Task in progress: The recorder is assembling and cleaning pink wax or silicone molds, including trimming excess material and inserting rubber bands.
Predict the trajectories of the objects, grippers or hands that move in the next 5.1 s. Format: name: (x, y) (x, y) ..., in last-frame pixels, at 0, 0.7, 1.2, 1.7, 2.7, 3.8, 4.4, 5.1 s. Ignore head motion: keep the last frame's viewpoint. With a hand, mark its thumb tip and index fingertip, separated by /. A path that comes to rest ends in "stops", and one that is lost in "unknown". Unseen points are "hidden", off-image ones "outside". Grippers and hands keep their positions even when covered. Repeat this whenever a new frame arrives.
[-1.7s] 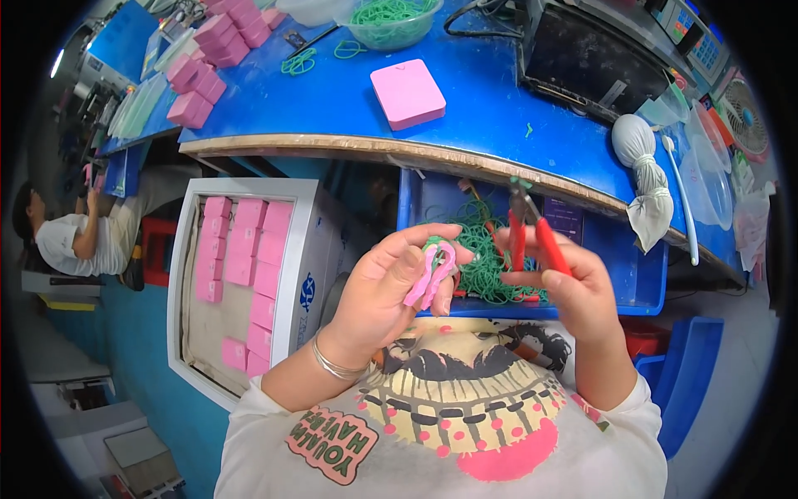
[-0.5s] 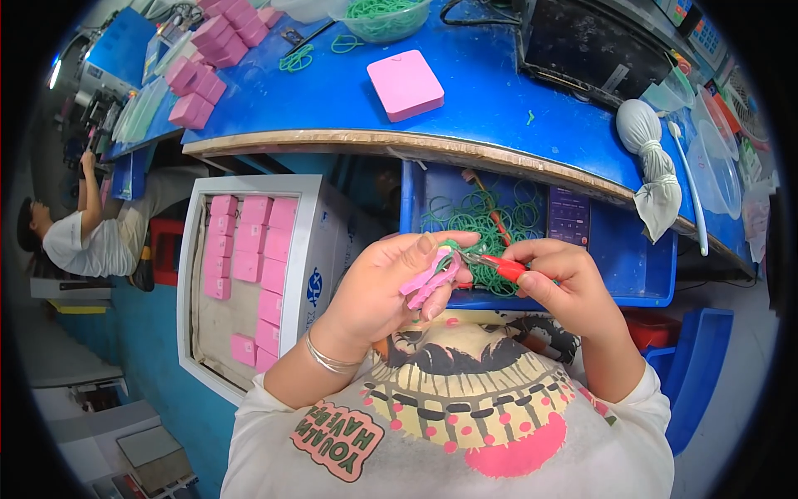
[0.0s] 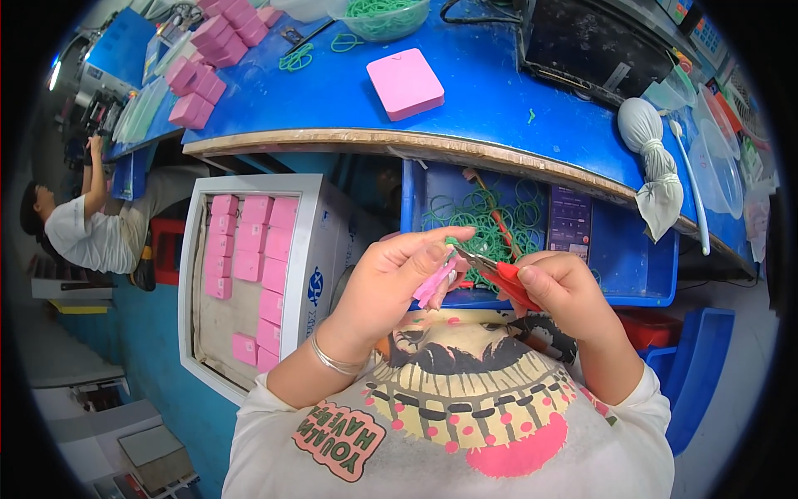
red-handled cutting pliers: (501, 274) (486, 265) (483, 268) (542, 166) (559, 117) stops
pink silicone mold insert: (435, 279) (429, 266) (431, 261) (430, 282) (489, 277) (489, 275) (470, 264) (465, 282)
green wax ring piece: (450, 245) (441, 239) (439, 258) (421, 278) (481, 269) (468, 272) (474, 264) (468, 279)
left hand: (439, 242)/(464, 231) (418, 226)/(455, 227) (420, 223)/(456, 239) (422, 228)/(438, 234) (459, 269)/(465, 264) (460, 279)/(447, 260) (458, 264)/(457, 252) (453, 265)/(450, 258)
right hand: (513, 279)/(517, 301) (503, 300)/(531, 284) (499, 302)/(523, 280) (541, 193)/(571, 194) (487, 266)/(479, 250) (487, 263)/(485, 258) (484, 263)/(482, 260) (467, 266)/(465, 265)

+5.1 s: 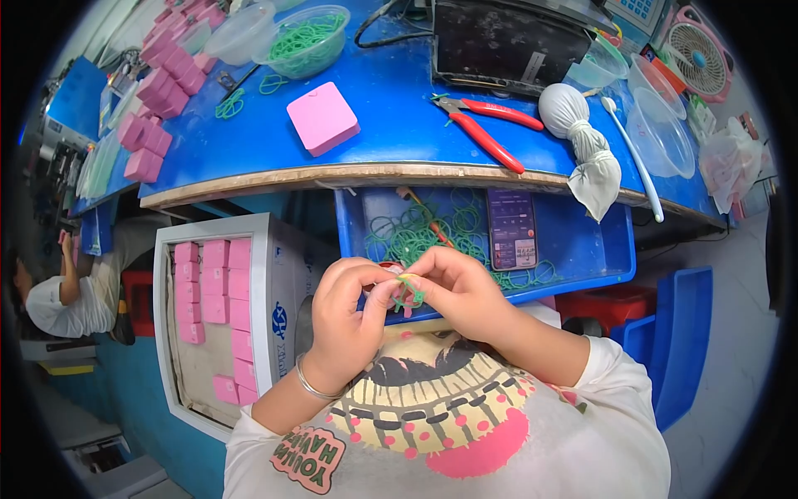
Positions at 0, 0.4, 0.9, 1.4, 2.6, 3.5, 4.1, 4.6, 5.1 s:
pink silicone mold insert: (408, 297) (405, 299) (446, 293) hidden hidden hidden hidden hidden hidden
green wax ring piece: (410, 293) (408, 292) (390, 286) (409, 301) (380, 288) (398, 304) stops
thin metal needle tool: hidden hidden hidden hidden (454, 81) (411, 312) (410, 315) (415, 314) (416, 310)
left hand: (392, 282)/(388, 277) (386, 281)/(384, 279) (373, 281)/(375, 279) (411, 325)/(402, 273) (381, 304)/(377, 279) (401, 318)/(392, 290) stops
right hand: (408, 281)/(406, 281) (407, 281)/(403, 280) (407, 296)/(411, 301) (419, 316)/(421, 307) (478, 90)/(480, 81) (417, 327)/(426, 312) (414, 328)/(425, 318) (419, 324)/(431, 310) (419, 325)/(425, 314)

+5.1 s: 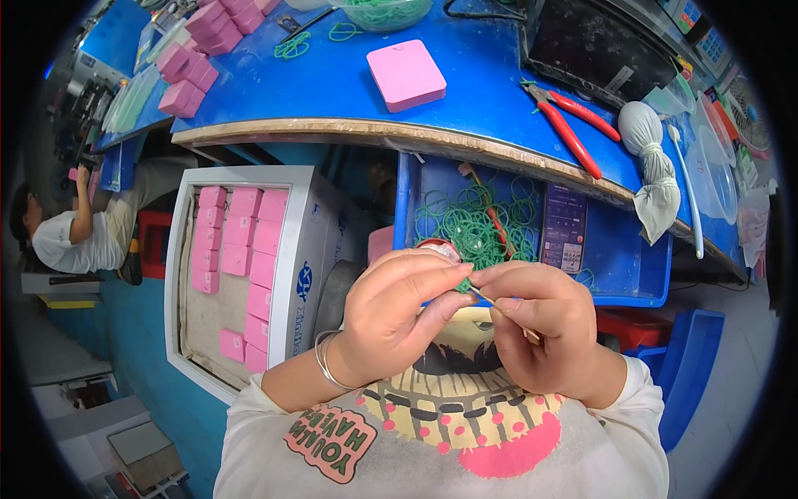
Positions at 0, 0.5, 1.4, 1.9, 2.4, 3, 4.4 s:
green wax ring piece: (464, 286) (464, 286) (464, 286) (465, 288) (453, 280) (454, 261) (487, 309)
right hand: (479, 313)/(500, 303) (480, 314)/(503, 302) (480, 314)/(504, 303) (480, 315)/(503, 303) (554, 209)/(567, 198) (536, 173)/(554, 158) (489, 295)/(489, 277)

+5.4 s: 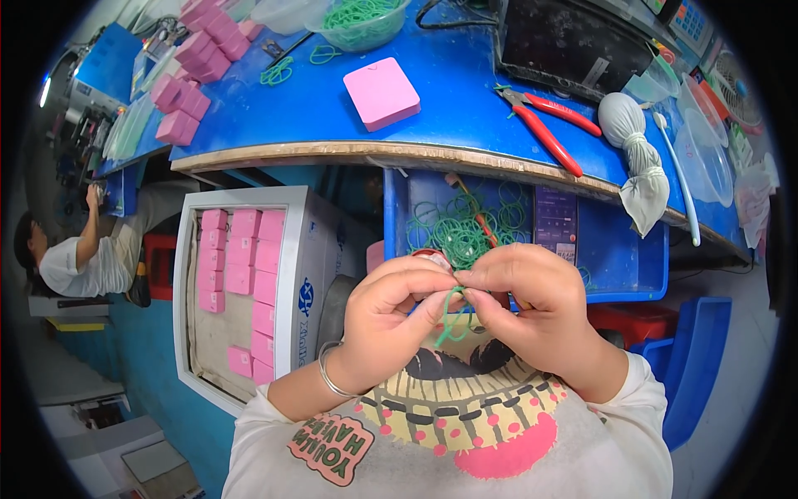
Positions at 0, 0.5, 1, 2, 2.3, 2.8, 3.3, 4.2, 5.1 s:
pink silicone mold insert: hidden hidden hidden hidden (493, 296) (493, 298) (503, 300) (521, 304) hidden
green wax ring piece: (453, 313) (451, 310) (428, 303) (452, 268) (447, 264) (438, 270) (457, 315) (456, 277) (446, 293)
left hand: (444, 300)/(453, 283) (442, 297)/(452, 280) (437, 291)/(444, 275) (435, 295)/(443, 288) (430, 282)/(430, 280) (444, 298)/(447, 283) (446, 302)/(452, 290) (411, 268)/(436, 253) (443, 313)/(447, 273)
right hand: (471, 299)/(466, 277) (473, 292)/(465, 275) (469, 297)/(469, 296) (488, 274)/(481, 288) (453, 306)/(453, 304) (451, 307)/(458, 303) (458, 287)/(467, 307) (480, 300)/(480, 309) (466, 313)/(474, 311)

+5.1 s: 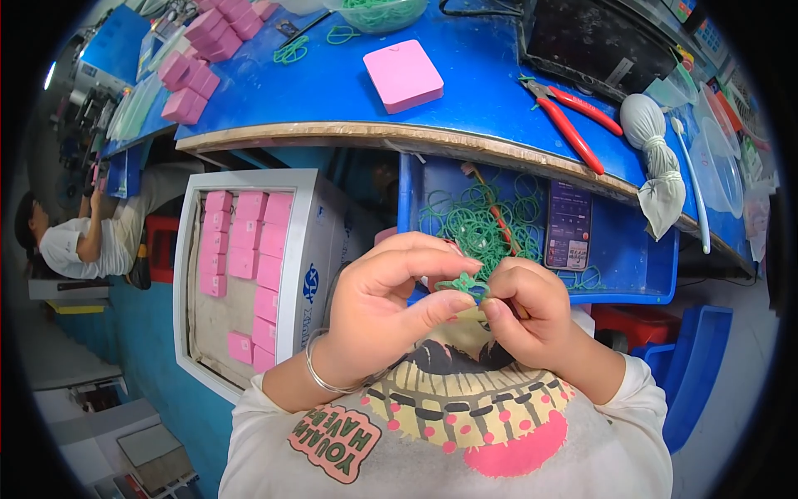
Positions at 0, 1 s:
green wax ring piece: (464, 286) (483, 306)
left hand: (461, 306)/(468, 265) (472, 327)/(483, 296)
right hand: (482, 307)/(490, 305) (485, 308)/(489, 289)

